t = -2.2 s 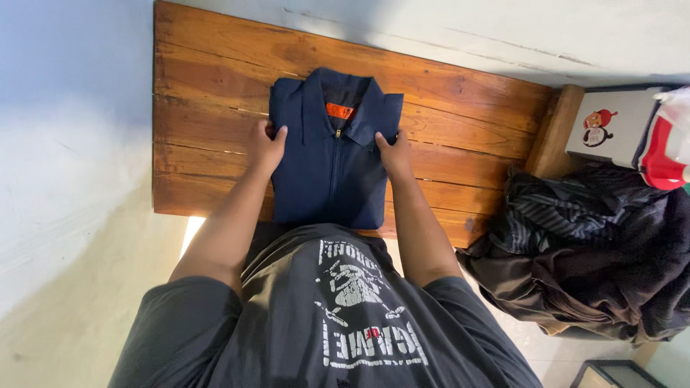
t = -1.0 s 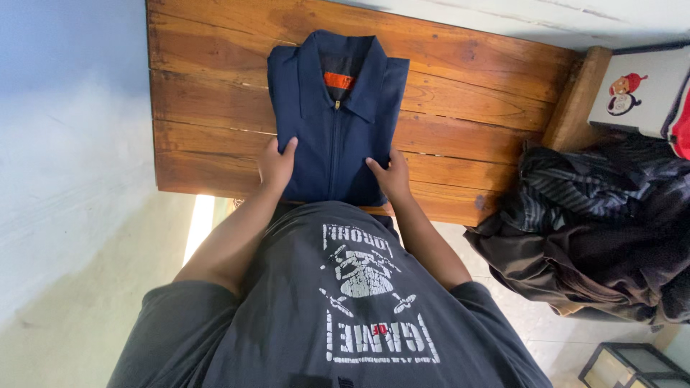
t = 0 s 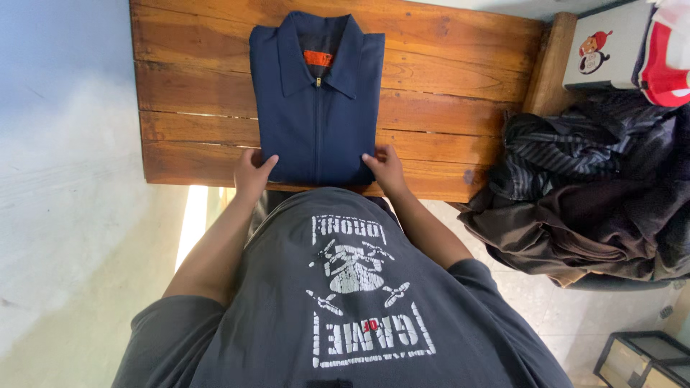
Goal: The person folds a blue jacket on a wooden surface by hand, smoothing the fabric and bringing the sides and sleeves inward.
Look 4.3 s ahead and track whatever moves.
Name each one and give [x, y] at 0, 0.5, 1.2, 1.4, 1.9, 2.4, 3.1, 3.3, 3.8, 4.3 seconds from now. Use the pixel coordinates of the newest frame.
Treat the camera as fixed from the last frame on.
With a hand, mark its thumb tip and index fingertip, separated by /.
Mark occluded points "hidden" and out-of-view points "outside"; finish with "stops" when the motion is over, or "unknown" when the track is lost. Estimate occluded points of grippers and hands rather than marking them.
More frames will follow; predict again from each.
folded navy blue jacket: [318, 103] [314, 105] [312, 105] [312, 106] [313, 110] [318, 101] [318, 97] [315, 89] [312, 82] [312, 82]
left hand: [277, 158]/[264, 153] [273, 174]/[270, 170] [271, 178]/[265, 176] [273, 176]/[267, 175] [268, 176]/[266, 178] [275, 167]/[265, 176] [275, 126]/[265, 129] [271, 122]/[259, 127] [276, 67]/[256, 38] [264, 54]/[236, 24]
right hand: [364, 157]/[372, 151] [358, 181]/[364, 176] [354, 184]/[362, 178] [350, 183]/[352, 178] [353, 186]/[361, 190] [367, 169]/[376, 165] [364, 129]/[367, 130] [362, 113]/[362, 114] [345, 76]/[362, 45] [336, 71]/[350, 40]

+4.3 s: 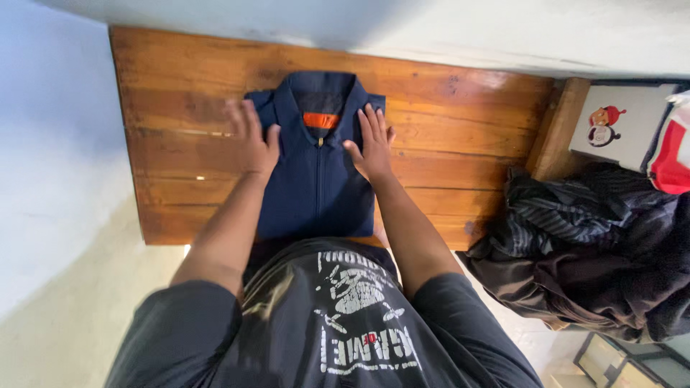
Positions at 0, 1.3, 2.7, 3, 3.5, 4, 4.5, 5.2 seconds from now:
left hand: [278, 124]/[253, 98] [252, 85]/[247, 85] [253, 151]/[255, 154] [269, 190]/[264, 189] [266, 205]/[267, 211] [270, 193]/[274, 185] [274, 182]/[276, 175] [272, 179]/[275, 176]
right hand: [348, 140]/[363, 112] [383, 95]/[389, 93] [390, 159]/[385, 161] [382, 190]/[382, 192] [379, 209]/[378, 210] [375, 207]/[383, 192] [379, 200]/[386, 190] [370, 208]/[384, 191]

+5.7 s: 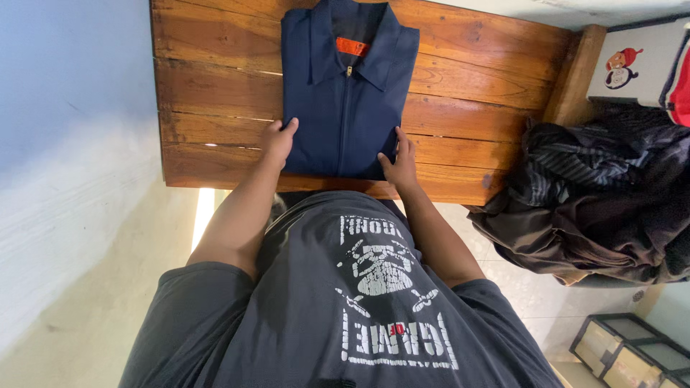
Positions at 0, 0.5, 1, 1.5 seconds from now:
left hand: [298, 119]/[293, 129] [332, 133]/[319, 99] [335, 128]/[322, 93] [311, 101]/[300, 75]
right hand: [380, 157]/[399, 128] [359, 139]/[381, 106] [365, 133]/[387, 100] [389, 107]/[408, 84]

